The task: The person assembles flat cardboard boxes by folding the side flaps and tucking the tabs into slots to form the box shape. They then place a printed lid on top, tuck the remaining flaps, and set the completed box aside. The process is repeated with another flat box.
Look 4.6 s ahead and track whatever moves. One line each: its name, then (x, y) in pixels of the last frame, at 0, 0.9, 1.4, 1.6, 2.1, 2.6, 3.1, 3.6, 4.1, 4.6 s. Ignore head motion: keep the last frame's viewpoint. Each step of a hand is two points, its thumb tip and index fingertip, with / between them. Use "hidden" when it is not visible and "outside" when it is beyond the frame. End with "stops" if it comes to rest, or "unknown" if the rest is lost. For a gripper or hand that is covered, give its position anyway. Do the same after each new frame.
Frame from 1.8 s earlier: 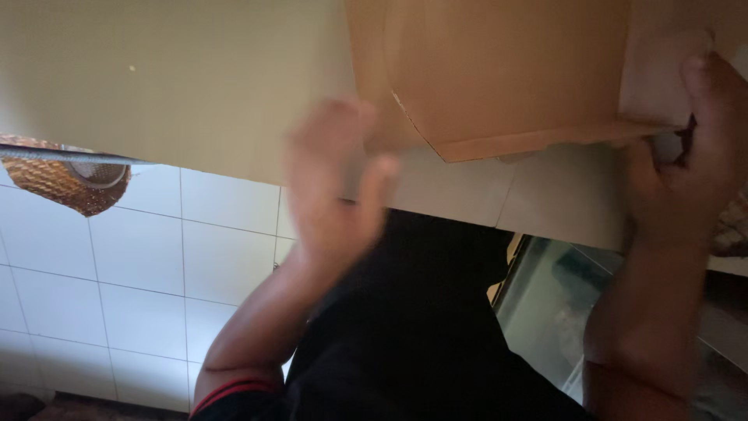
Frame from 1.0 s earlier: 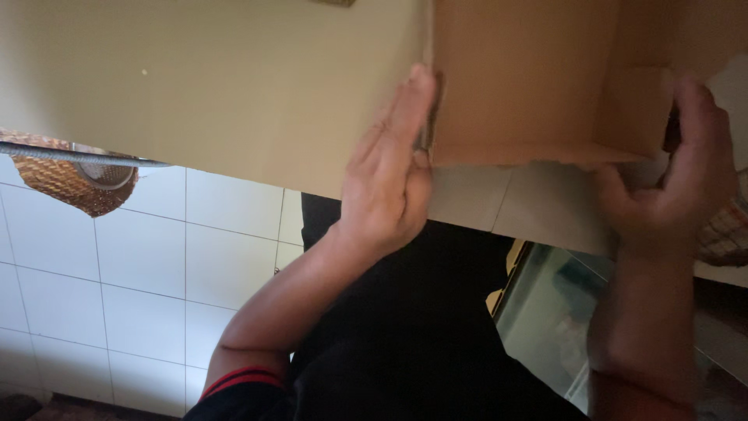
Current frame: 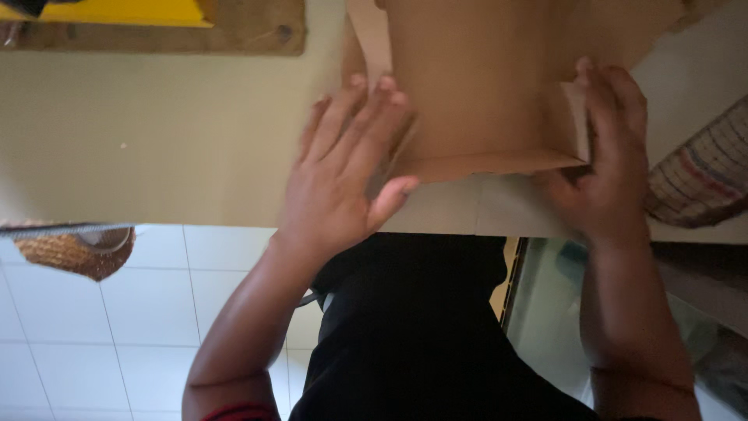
printed brown cardboard food box: (479, 80) (479, 44) (483, 39) (470, 46) (474, 55) (473, 61) (483, 114) (451, 121) (441, 124) (439, 133)
right hand: (524, 153)/(581, 82) outside outside outside outside outside (641, 13)/outside (577, 95)/(587, 79) (554, 114)/(568, 84) (543, 110)/(561, 81)

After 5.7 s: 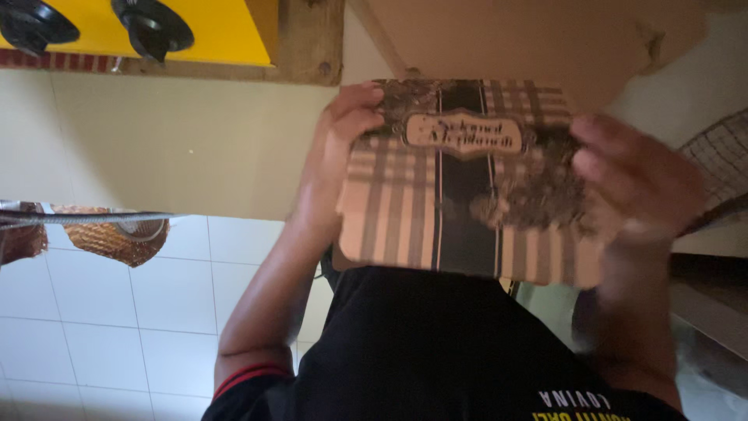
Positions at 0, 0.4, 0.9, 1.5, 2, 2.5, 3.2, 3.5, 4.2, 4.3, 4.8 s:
printed brown cardboard food box: (465, 175) (468, 176) (469, 167) (496, 157) (477, 156) (440, 164) (416, 182) (406, 183) (405, 193) (399, 191) (394, 190)
left hand: (381, 146)/(376, 117) (367, 176)/(401, 136) (384, 200)/(380, 110) (387, 188)/(386, 80) (370, 160)/(365, 82) (366, 176)/(348, 103) (285, 238)/(346, 148) (341, 200)/(342, 131) (460, 243)/(469, 176) (464, 239)/(467, 175) (476, 227)/(473, 168)
right hand: (571, 183)/(579, 158) (543, 177)/(551, 164) (548, 162)/(583, 105) (567, 170)/(609, 99) (574, 138)/(596, 110) (546, 206)/(563, 142) (460, 252)/(498, 202) (466, 237)/(494, 199) (445, 247)/(477, 193) (440, 254)/(471, 194) (436, 245)/(470, 185)

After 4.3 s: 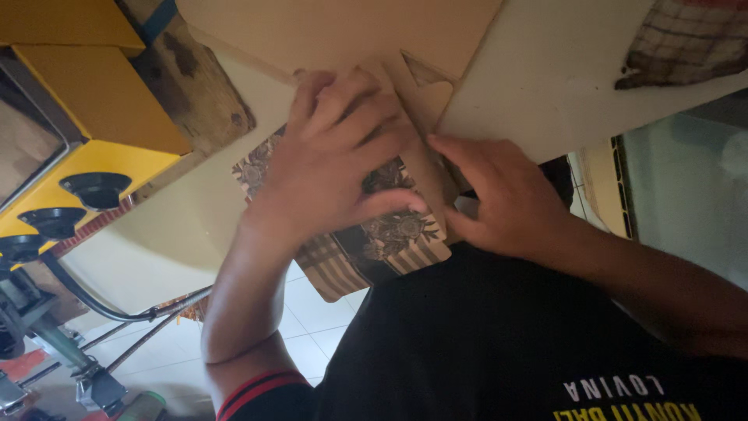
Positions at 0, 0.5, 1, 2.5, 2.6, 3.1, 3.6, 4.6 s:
printed brown cardboard food box: (348, 187) (348, 186) (360, 183) (344, 144) (346, 143) (336, 147) (327, 139) (307, 132)
left hand: (427, 209)/(403, 135) (438, 187)/(409, 122) (436, 160)/(389, 102) (334, 80)/(294, 28) (334, 81)/(296, 34) (333, 82)/(296, 39) (409, 166)/(398, 72) (374, 169)/(357, 82)
right hand: (440, 217)/(439, 141) (434, 209)/(440, 128) (458, 173)/(429, 125) (451, 46)/outside (457, 56)/(468, 10) (473, 77)/(464, 65) (452, 82)/(442, 62) (410, 112)/(390, 68)

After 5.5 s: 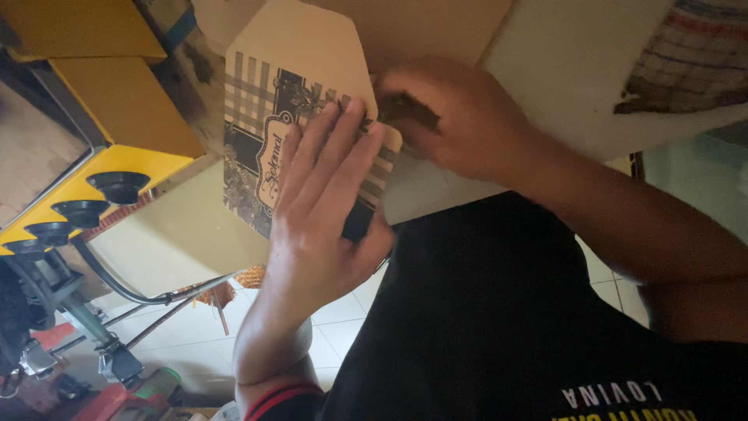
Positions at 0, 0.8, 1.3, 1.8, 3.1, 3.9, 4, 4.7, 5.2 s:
printed brown cardboard food box: (306, 146) (302, 152) (283, 172) (432, 174) (451, 216) (453, 192) (458, 191) (441, 175) (433, 207)
left hand: (381, 204)/(376, 124) (318, 123)/(269, 47) (250, 58)/(243, 38) (271, 31)/(289, 22) (393, 170)/(387, 121) (411, 131)/(391, 126) (410, 132)/(392, 134) (394, 148)/(365, 151) (391, 271)/(374, 195)
right hand: (391, 127)/(384, 92) (389, 145)/(381, 101) (386, 177)/(371, 122) unknown

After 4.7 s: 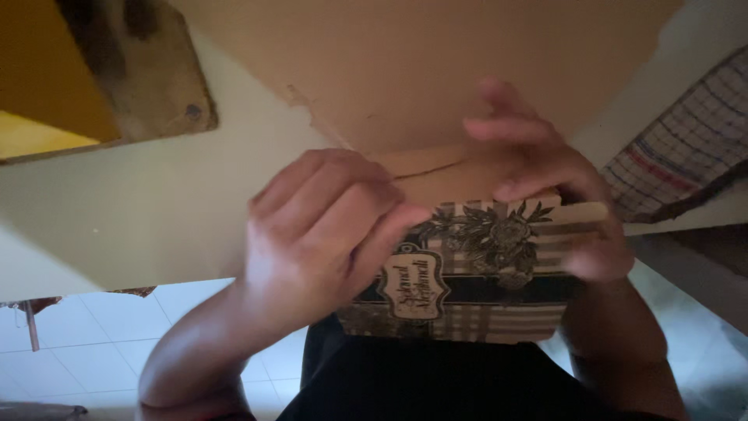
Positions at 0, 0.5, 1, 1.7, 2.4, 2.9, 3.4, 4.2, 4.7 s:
printed brown cardboard food box: (465, 251) (442, 278) (426, 261) (359, 149) (375, 154) (379, 162) (404, 178) (458, 173) (404, 145)
left hand: (426, 213)/(392, 207) (385, 341)/(382, 252) (356, 241)/(348, 192) (195, 50)/(256, 38) (236, 46)/(286, 39) (242, 40)/(300, 39) (271, 44)/(328, 44) (308, 27)/(356, 27) (195, 50)/(277, 21)
right hand: (598, 257)/(512, 204) (553, 304)/(539, 279) (513, 176)/(516, 131) (460, 297)/(488, 214) (479, 247)/(521, 225) (509, 292)/(552, 248) (549, 320)/(577, 284) outside/(559, 415) (516, 271)/(533, 224)

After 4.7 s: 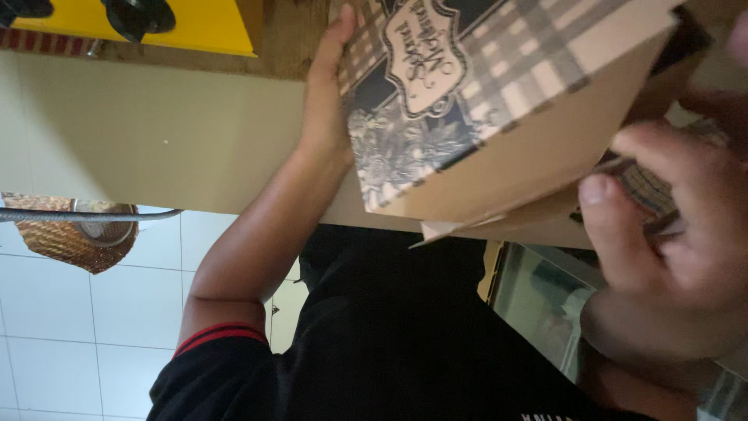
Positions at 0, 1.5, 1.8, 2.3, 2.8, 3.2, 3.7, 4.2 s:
printed brown cardboard food box: (503, 105) (490, 85) (454, 160) (442, 278) (418, 262) (405, 265) (409, 241) (436, 132)
left hand: (349, 15)/(403, 21) (355, 24)/(373, 20) (380, 214)/(353, 151) (370, 245)/(357, 195) (366, 233)/(351, 190) (350, 215)/(348, 178) (349, 210)/(356, 187) (371, 171)/(349, 128)
right hand: (588, 185)/(618, 134) (566, 107)/(604, 82) (557, 188)/(568, 165) (559, 304)/(578, 256) (531, 292)/(548, 246) (493, 278)/(538, 231) (544, 276)/(584, 207) (537, 178)/(542, 137)

